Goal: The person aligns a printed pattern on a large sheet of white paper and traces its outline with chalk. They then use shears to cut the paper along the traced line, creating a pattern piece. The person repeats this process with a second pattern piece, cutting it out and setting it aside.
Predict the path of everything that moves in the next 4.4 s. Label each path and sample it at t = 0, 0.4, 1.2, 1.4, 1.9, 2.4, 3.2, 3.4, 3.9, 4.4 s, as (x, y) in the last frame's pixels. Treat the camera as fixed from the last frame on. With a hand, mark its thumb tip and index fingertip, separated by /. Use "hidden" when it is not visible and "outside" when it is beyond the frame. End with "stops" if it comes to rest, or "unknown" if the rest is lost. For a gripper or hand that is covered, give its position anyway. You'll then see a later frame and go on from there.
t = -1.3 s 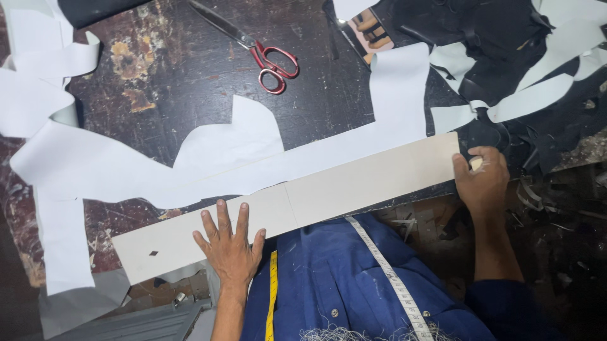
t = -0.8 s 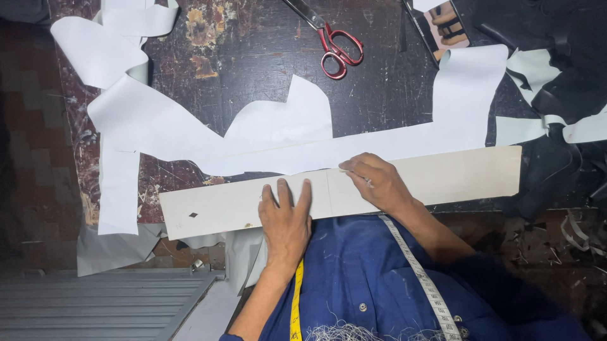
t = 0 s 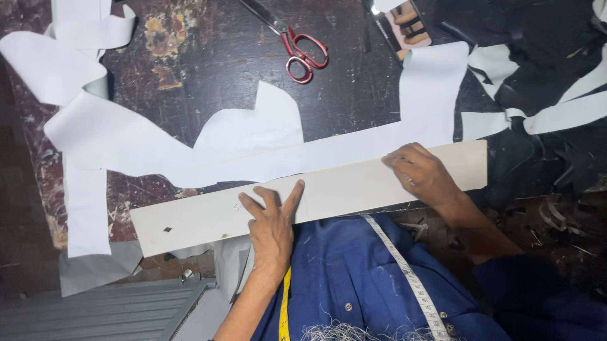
long beige cardboard pattern strip: (311, 196) (315, 195) (314, 193) (313, 192) (317, 193) (310, 198) (370, 65) (359, 46) (375, 59) (375, 59)
large irregular white paper sheet: (254, 152) (254, 152) (263, 144) (264, 143) (264, 145) (255, 147) stops
small pale tailor's chalk: (386, 159) (503, 134) (485, 93) (480, 83) hidden hidden hidden hidden (435, 208) (407, 132)
left hand: (271, 216)/(297, 178) (272, 217)/(298, 179) (277, 217)/(295, 177) (278, 216)/(295, 176) (277, 218)/(297, 177) (279, 218)/(274, 186) (366, 130)/(330, 76) (372, 130)/(369, 74) (369, 142)/(379, 103) (370, 140)/(382, 100)
right hand: (391, 164)/(386, 162) (501, 135)/(504, 127) (461, 89)/(470, 41) (466, 44)/(455, 65) (463, 39)/outside (434, 182)/(435, 156) (408, 183)/(406, 182) (399, 192)/(402, 194) (421, 210)/(427, 194) (406, 134)/(415, 124)

